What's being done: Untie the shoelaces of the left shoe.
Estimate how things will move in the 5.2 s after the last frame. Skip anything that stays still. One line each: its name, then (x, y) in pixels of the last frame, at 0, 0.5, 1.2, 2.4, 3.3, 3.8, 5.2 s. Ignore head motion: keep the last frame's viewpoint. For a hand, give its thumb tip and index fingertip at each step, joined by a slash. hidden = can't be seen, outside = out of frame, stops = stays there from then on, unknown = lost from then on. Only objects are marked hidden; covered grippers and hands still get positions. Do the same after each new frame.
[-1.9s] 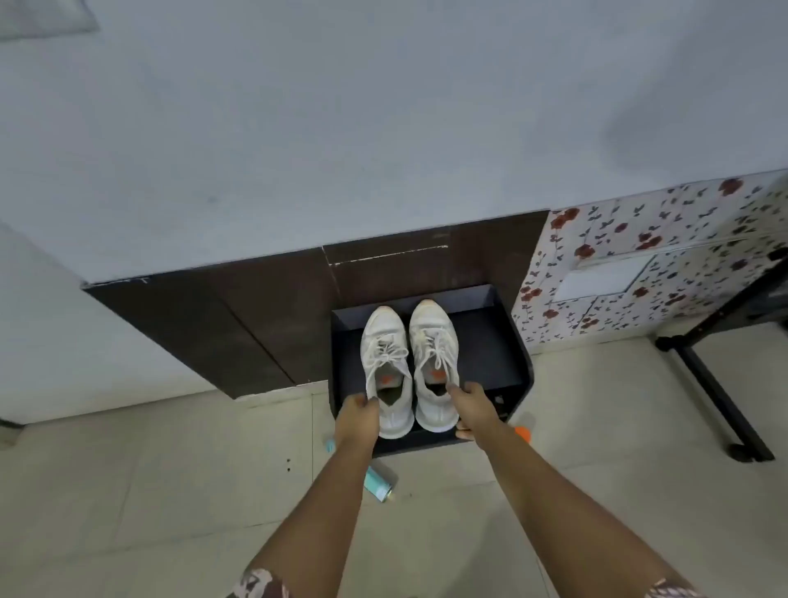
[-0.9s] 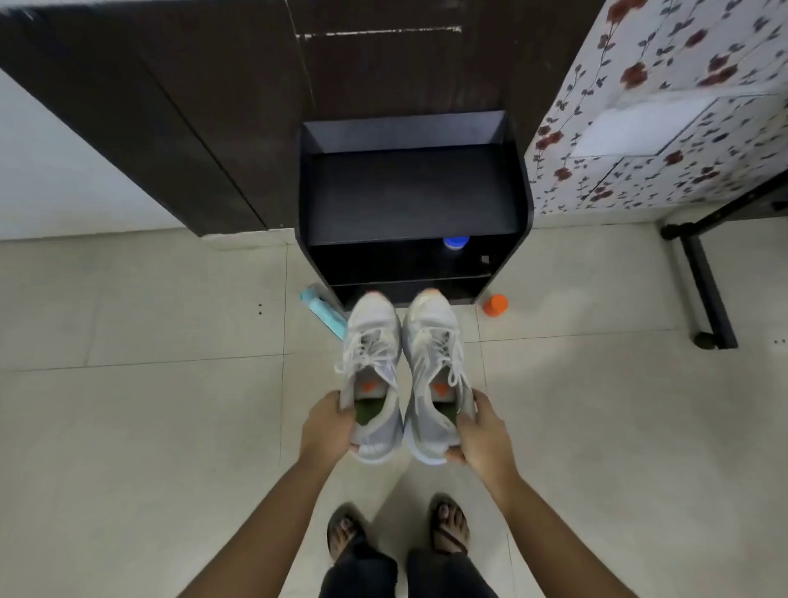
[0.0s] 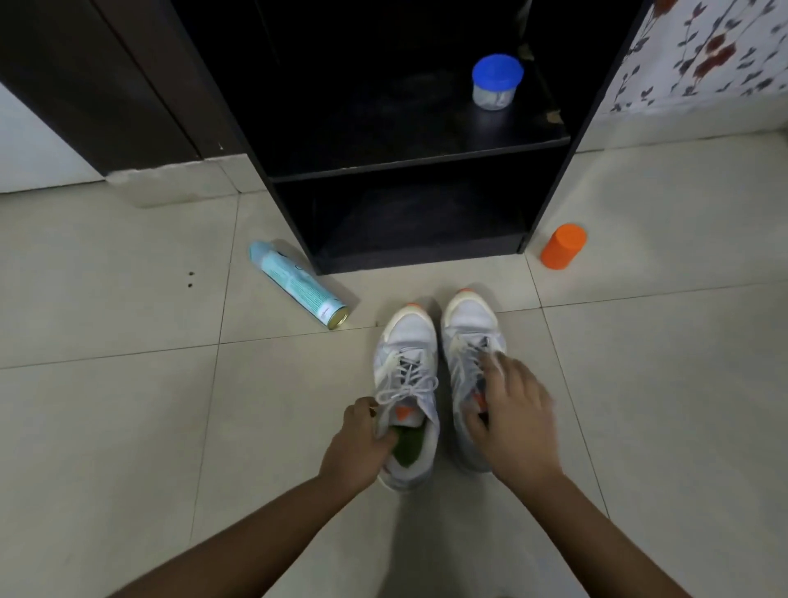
white sneaker (left foot): (408, 395) (403, 408) (402, 421) (400, 421) (401, 418) stops
white sneaker (right foot): (473, 376) (526, 387) stops
white shoelace: (406, 382) (401, 393) (391, 402) (409, 390) (396, 395) (394, 384) (410, 384)
left hand: (397, 426)/(382, 402) (397, 420)/(389, 393) (399, 423)/(398, 396) (402, 392)/(407, 403) (395, 421)/(388, 418) (383, 416)/(382, 413) (385, 414)/(388, 408)
right hand: (465, 405)/(484, 358) (459, 391)/(450, 366) (409, 444)/(409, 417) (413, 421)/(416, 410) (411, 418)/(406, 409) (403, 417)/(402, 402) (449, 355)/(444, 356)

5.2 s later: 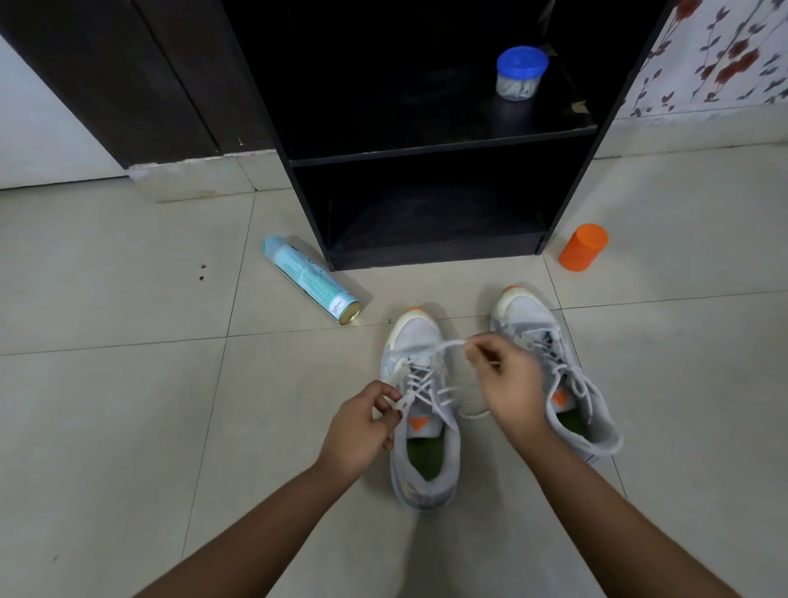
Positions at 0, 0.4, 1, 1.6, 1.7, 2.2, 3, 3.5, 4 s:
white shoelace: (427, 376) (435, 381) (426, 381) (434, 382) (432, 380) (423, 378) (410, 382) (425, 380) (429, 380)
left hand: (399, 408)/(403, 402) (428, 423)/(420, 414) (397, 386)/(398, 368) (426, 396)/(428, 381) (429, 399)/(430, 400) (423, 401)/(409, 387) (402, 392)/(402, 390) (396, 401)/(398, 398) (405, 401)/(406, 384)
right hand: (468, 346)/(463, 348) (442, 415)/(451, 414) (449, 404)/(456, 410) (445, 403)/(455, 411) (443, 404)/(456, 411) (434, 399)/(439, 377) (427, 398)/(415, 379) (483, 356)/(483, 328) (469, 350)/(483, 330)

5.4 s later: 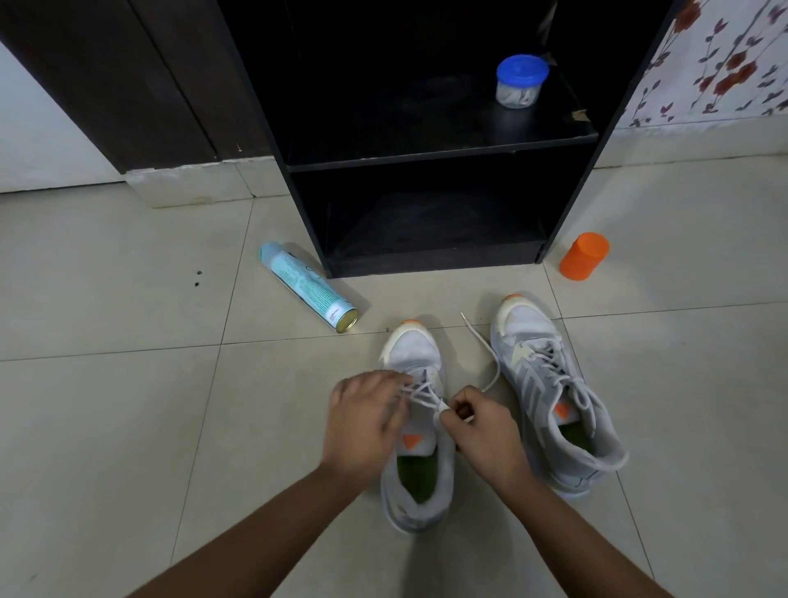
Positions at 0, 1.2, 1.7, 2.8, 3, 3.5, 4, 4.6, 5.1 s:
white sneaker (left foot): (415, 428) (413, 431) (414, 436) (416, 439) (418, 441) (415, 440) (413, 442) (409, 451) (411, 448)
white shoelace: (424, 392) (420, 387) (418, 391) (435, 398) (439, 397) (427, 395) (413, 399) (400, 399) (413, 399)
left hand: (404, 398)/(412, 387) (390, 409)/(397, 402) (388, 415)/(397, 408) (409, 407)/(419, 392) (427, 403)/(428, 394) (398, 392)/(407, 377) (343, 392)/(343, 374) (328, 404)/(334, 391) (393, 401)/(400, 395)
right hand: (442, 412)/(454, 418) (463, 376)/(460, 376) (459, 364)/(459, 368) (430, 426)/(444, 425) (438, 428)/(448, 432) (435, 427)/(452, 434) (435, 426)/(454, 433) (429, 434)/(450, 439) (432, 420)/(442, 423)

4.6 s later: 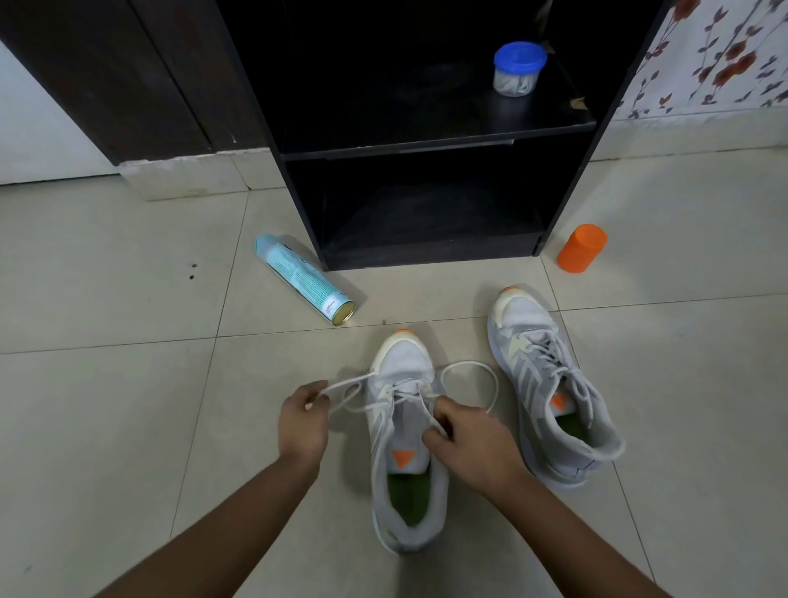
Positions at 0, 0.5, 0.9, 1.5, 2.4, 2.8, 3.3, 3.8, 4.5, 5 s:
white shoelace: (396, 391) (410, 390) (396, 396) (400, 390) (395, 389) (407, 390) (431, 389) (422, 396) stops
left hand: (324, 396)/(330, 383) (389, 393)/(396, 386) (387, 413)/(395, 406) (375, 410)/(388, 403) (373, 409)/(384, 399) (375, 408)/(386, 399) (374, 409)/(385, 399) (381, 408)/(385, 403) (395, 387)/(405, 380) (419, 393)/(422, 387)
right hand: (425, 425)/(446, 429) (428, 410)/(438, 414) (405, 414)/(405, 409) (421, 384)/(413, 380) (415, 375)/(414, 379) (437, 384)/(424, 366) (459, 351)/(449, 360) (434, 403)/(451, 407) (438, 428)/(437, 434) (417, 423)/(433, 411)

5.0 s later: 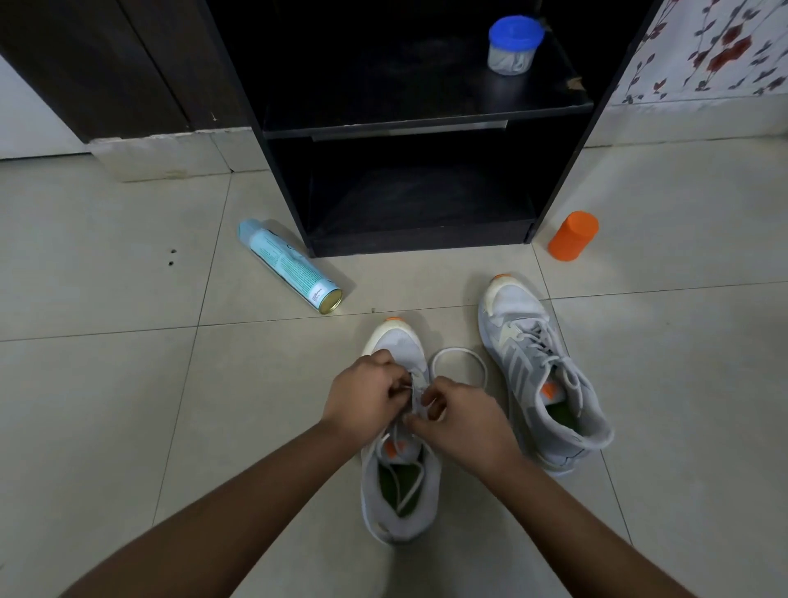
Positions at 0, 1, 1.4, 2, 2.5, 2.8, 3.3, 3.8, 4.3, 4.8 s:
white shoelace: (412, 385) (379, 379) (411, 385) (357, 395) (387, 402) (392, 361) (408, 375) (305, 394) (325, 360) (366, 351)
left hand: (408, 383)/(411, 376) (307, 363)/(308, 378) (407, 386)/(402, 391) (294, 392)/(284, 399) (400, 371)/(401, 369) (373, 353)/(379, 351) (385, 361)/(392, 365) (395, 377)/(403, 377) (391, 372)/(409, 357) (349, 324)/(354, 313)
right hand: (407, 414)/(422, 401) (432, 407)/(443, 416) (427, 400)/(440, 411) (430, 405)/(442, 415) (411, 391)/(420, 392) (422, 392)/(431, 399) (425, 395)/(436, 403) (424, 395)/(434, 399) (420, 395)/(432, 399) (423, 401)/(433, 399)

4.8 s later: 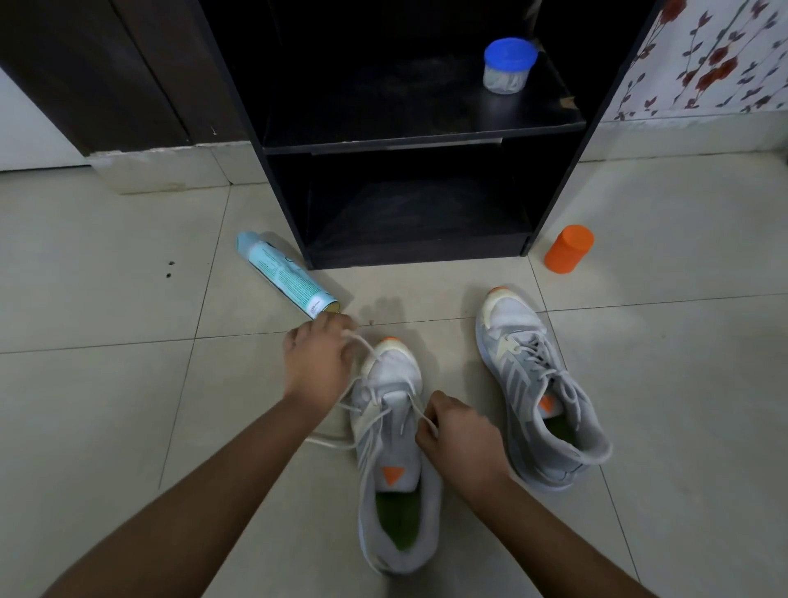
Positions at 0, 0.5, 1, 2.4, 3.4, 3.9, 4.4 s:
white shoelace: (363, 364) (348, 390) (310, 372) (354, 397) (307, 379) (314, 359) (312, 370)
left hand: (346, 337)/(351, 325) (350, 320)/(352, 317) (346, 425)/(359, 424) (354, 410)/(346, 411) (254, 377)/(241, 372) (359, 407)/(348, 411) (293, 348)/(287, 352)
right hand: (421, 415)/(431, 413) (422, 418)/(431, 415) (395, 436)/(386, 421) (427, 426)/(420, 411) (425, 420)/(421, 404) (411, 408)/(407, 399) (414, 409)/(410, 404)

